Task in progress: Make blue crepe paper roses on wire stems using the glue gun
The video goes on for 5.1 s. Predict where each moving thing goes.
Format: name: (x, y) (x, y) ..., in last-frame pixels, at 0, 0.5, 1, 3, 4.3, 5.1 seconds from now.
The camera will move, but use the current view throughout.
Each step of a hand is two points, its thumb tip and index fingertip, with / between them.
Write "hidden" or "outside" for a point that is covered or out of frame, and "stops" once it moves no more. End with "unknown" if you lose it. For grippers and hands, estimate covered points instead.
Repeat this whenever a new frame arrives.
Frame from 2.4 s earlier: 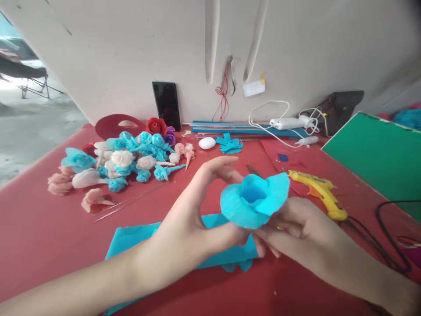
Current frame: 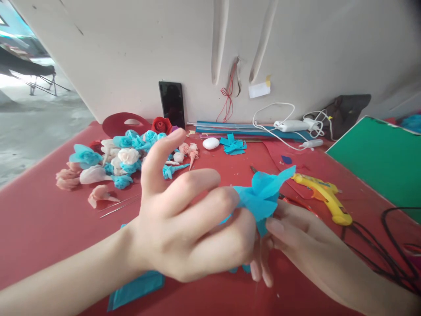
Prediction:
large blue crepe paper rose: (260, 198) (256, 197) (258, 198) (281, 226) (264, 217) (264, 198)
left hand: (238, 201)/(235, 224) (240, 196)/(230, 197) (231, 200)/(237, 204) (262, 226)/(262, 236) (253, 192)/(247, 214) (225, 168)/(235, 174)
right hand: (260, 216)/(237, 224) (251, 224)/(254, 241) (250, 223)/(252, 227) unknown

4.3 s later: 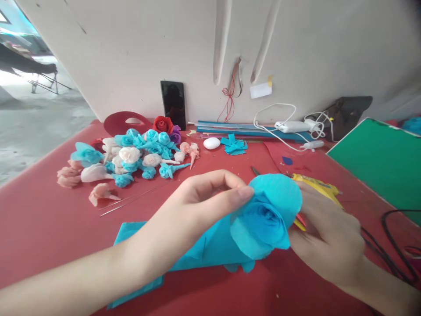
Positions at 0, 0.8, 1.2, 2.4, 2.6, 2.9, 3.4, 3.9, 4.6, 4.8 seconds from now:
large blue crepe paper rose: (266, 216) (264, 198) (284, 219) (277, 248) (278, 248) (279, 248) (283, 254) (273, 262) (278, 234) (288, 211)
left hand: (255, 191)/(248, 213) (226, 168)/(237, 173) (249, 188)/(262, 198) (278, 220)/(254, 220) (278, 218)/(252, 213) (277, 215)/(258, 221) (269, 218)/(270, 206) (273, 238)/(269, 228) (247, 187)/(252, 175) (245, 189)/(257, 183)

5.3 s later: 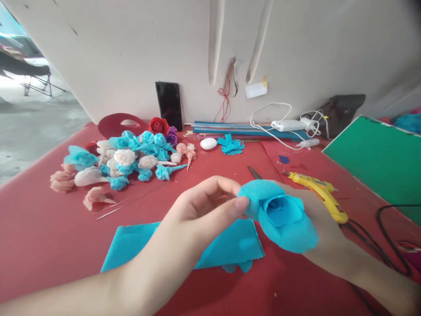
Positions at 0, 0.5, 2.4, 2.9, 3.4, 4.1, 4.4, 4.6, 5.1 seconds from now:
large blue crepe paper rose: (280, 214) (285, 217) (272, 211) (274, 209) (276, 212) (280, 218) (282, 205) (278, 210) (269, 209)

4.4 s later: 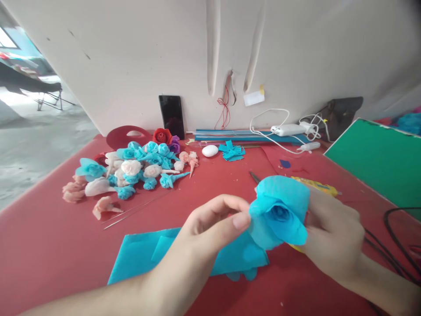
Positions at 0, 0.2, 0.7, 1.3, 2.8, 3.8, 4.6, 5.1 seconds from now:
large blue crepe paper rose: (278, 212) (275, 216) (267, 216) (267, 213) hidden (237, 219) (242, 207) (242, 213)
left hand: (255, 212)/(254, 223) (248, 206)/(252, 211) (244, 201)/(238, 215) (244, 199)/(240, 214) (229, 195)/(232, 201) (258, 238)/(262, 218) (254, 227)/(268, 219) (245, 229)/(254, 243)

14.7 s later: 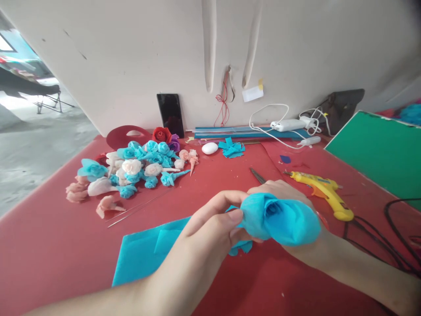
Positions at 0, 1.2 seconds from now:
left hand: (242, 207)/(254, 210) (223, 206)/(251, 205)

